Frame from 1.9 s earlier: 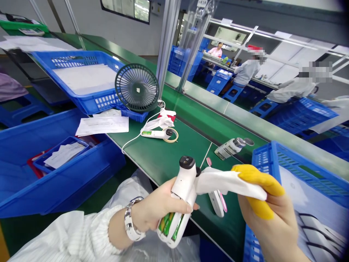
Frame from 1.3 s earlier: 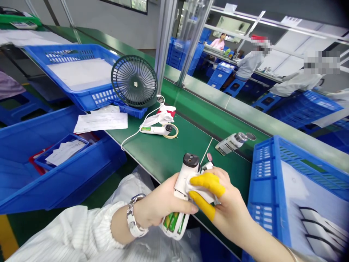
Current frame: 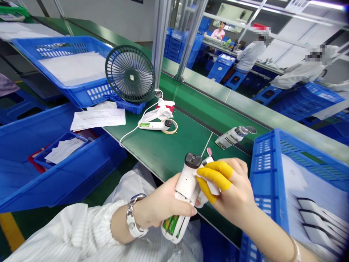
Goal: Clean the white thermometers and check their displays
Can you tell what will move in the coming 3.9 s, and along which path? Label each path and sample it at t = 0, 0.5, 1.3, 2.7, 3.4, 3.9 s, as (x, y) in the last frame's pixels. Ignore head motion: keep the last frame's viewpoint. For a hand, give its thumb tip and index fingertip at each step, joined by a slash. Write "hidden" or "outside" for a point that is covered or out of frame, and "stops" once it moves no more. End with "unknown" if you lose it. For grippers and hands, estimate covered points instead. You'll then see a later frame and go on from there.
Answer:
white thermometer with black tip: (183, 193) (185, 194) (189, 197) (191, 198) (192, 199) (192, 207)
white thermometer with black tip: (188, 211) (189, 216) (191, 224) hidden hidden (203, 219)
white wiping cloth: (209, 186) (210, 191) (217, 190) (222, 193) (223, 196) (228, 202)
left hand: (198, 214)/(199, 183) (201, 217)/(199, 187) (206, 223)/(206, 188) (203, 219)/(201, 183) (203, 220)/(205, 186) (213, 236)/(215, 206)
right hand: (201, 180)/(198, 176) (201, 183)/(197, 180) (206, 187)/(204, 181) (210, 184)/(216, 182) (210, 183)/(216, 184) (222, 180)/(226, 180)

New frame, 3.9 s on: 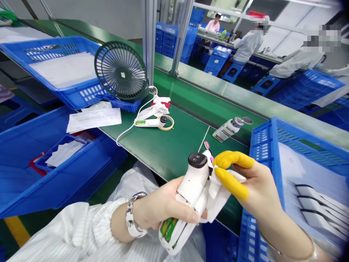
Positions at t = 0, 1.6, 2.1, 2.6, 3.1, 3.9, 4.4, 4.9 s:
white thermometer with black tip: (187, 198) hidden (179, 189) (179, 191) (179, 189) (185, 191) stops
white thermometer with black tip: (197, 209) hidden (190, 200) (191, 204) (181, 220) (193, 214) (200, 205) (198, 207)
white wiping cloth: (221, 191) hidden (220, 172) (204, 165) (206, 171) (219, 185) (221, 178) (210, 186)
right hand: (215, 170)/(218, 170) (194, 181)/(192, 178) (226, 161)/(227, 158) (205, 175)/(202, 171) (198, 186)/(194, 186) (225, 194)/(222, 196) (228, 177)/(231, 171) (213, 185)/(203, 173)

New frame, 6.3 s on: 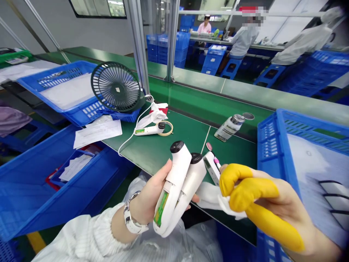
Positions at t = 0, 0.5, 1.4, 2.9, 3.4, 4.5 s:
white thermometer with black tip: (172, 183) (169, 180) (178, 177) (174, 164) (177, 168) (172, 169)
white thermometer with black tip: (186, 191) (182, 184) (192, 180) (195, 162) (195, 166) (192, 170)
white wiping cloth: (217, 199) (216, 201) (168, 244) hidden hidden hidden
left hand: (169, 161)/(194, 181) (167, 159)/(190, 173) (176, 155)/(197, 165) (172, 158)/(180, 142) (177, 170)/(176, 145) (170, 168)/(171, 145)
right hand: (245, 207)/(238, 217) (245, 201)/(236, 211) outside (198, 176)/(189, 161) (197, 181)/(187, 171) (198, 183)/(183, 169)

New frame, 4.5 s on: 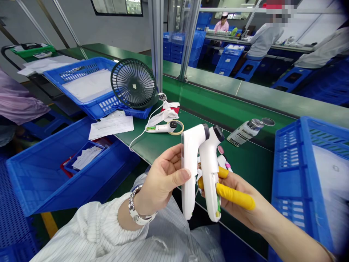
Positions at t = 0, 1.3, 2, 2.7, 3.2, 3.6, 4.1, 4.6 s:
white thermometer with black tip: (190, 169) (181, 171) (185, 171) (186, 179) (185, 178) (184, 175) (184, 174) (175, 171)
white thermometer with black tip: (210, 172) (208, 171) (203, 174) (206, 180) (205, 179) (203, 178) (201, 178) (190, 180)
left hand: (190, 168)/(189, 145) (176, 151)/(200, 148) (180, 153)/(205, 159) (186, 171)/(203, 165) (184, 170)/(197, 162) (186, 163)/(196, 157) (188, 163)/(195, 155) (192, 167)/(185, 153)
right hand: (217, 186)/(200, 171) (211, 187)/(200, 166) (209, 181)/(196, 161) (206, 195)/(195, 166) (206, 190)/(194, 166) (204, 186)/(194, 162) (201, 184)/(192, 161) (199, 181)/(194, 181)

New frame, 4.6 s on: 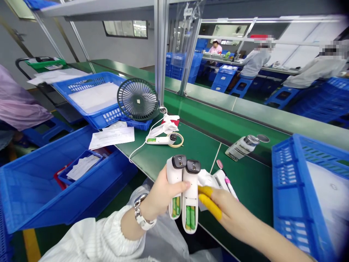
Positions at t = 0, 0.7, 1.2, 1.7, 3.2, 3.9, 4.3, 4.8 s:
white thermometer with black tip: (175, 186) (180, 191) (182, 196) (190, 198) (180, 195) (183, 200) (183, 199) (183, 202)
white thermometer with black tip: (190, 196) (191, 204) (190, 209) (200, 215) (188, 210) (191, 214) (190, 215) (190, 219)
white wiping cloth: (206, 182) (200, 173) (200, 177) (263, 147) (190, 178) (194, 183) (195, 183) (200, 185)
left hand: (192, 182)/(185, 167) (197, 191)/(188, 163) (197, 197)/(198, 176) (207, 203)/(206, 176) (193, 196)/(194, 174) (197, 202)/(199, 181) (200, 203)/(201, 181) (199, 207)/(200, 183)
right hand: (199, 197)/(193, 196) (207, 173)/(202, 168) (197, 179)/(191, 174) (277, 133)/(271, 128) (198, 179)/(197, 178) (199, 181)/(196, 177) (198, 184)/(195, 176) (200, 182)/(200, 190)

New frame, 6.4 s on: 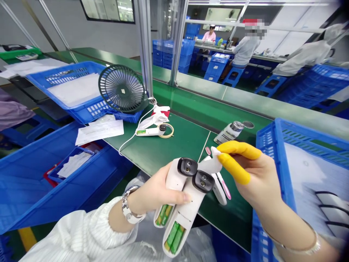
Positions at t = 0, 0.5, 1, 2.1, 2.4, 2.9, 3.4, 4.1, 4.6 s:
white thermometer with black tip: (173, 187) (180, 187) (182, 179) (175, 181) (174, 174) (165, 182) (167, 179) (165, 180) (169, 185)
white thermometer with black tip: (187, 213) (193, 207) (198, 173) (191, 169) (187, 181) (180, 206) (183, 202) (183, 197) (184, 209)
white wiping cloth: (212, 162) (214, 175) (209, 178) (217, 185) (190, 192) (190, 180) (187, 161) (197, 167) (204, 177)
left hand: (194, 200)/(194, 167) (199, 196)/(196, 164) (190, 191)/(189, 161) (179, 185)/(181, 154) (186, 186)/(180, 154) (184, 188)/(178, 160) (188, 184)/(181, 165) (186, 178)/(181, 162) (189, 190)/(189, 173)
right hand: (219, 157)/(220, 151) (202, 174)/(203, 176) (211, 183)/(212, 181) (226, 184)/(224, 181) (190, 180)/(189, 166) (204, 174)/(195, 170) (193, 176)/(188, 167) (198, 170)/(196, 172) (195, 182)/(196, 173)

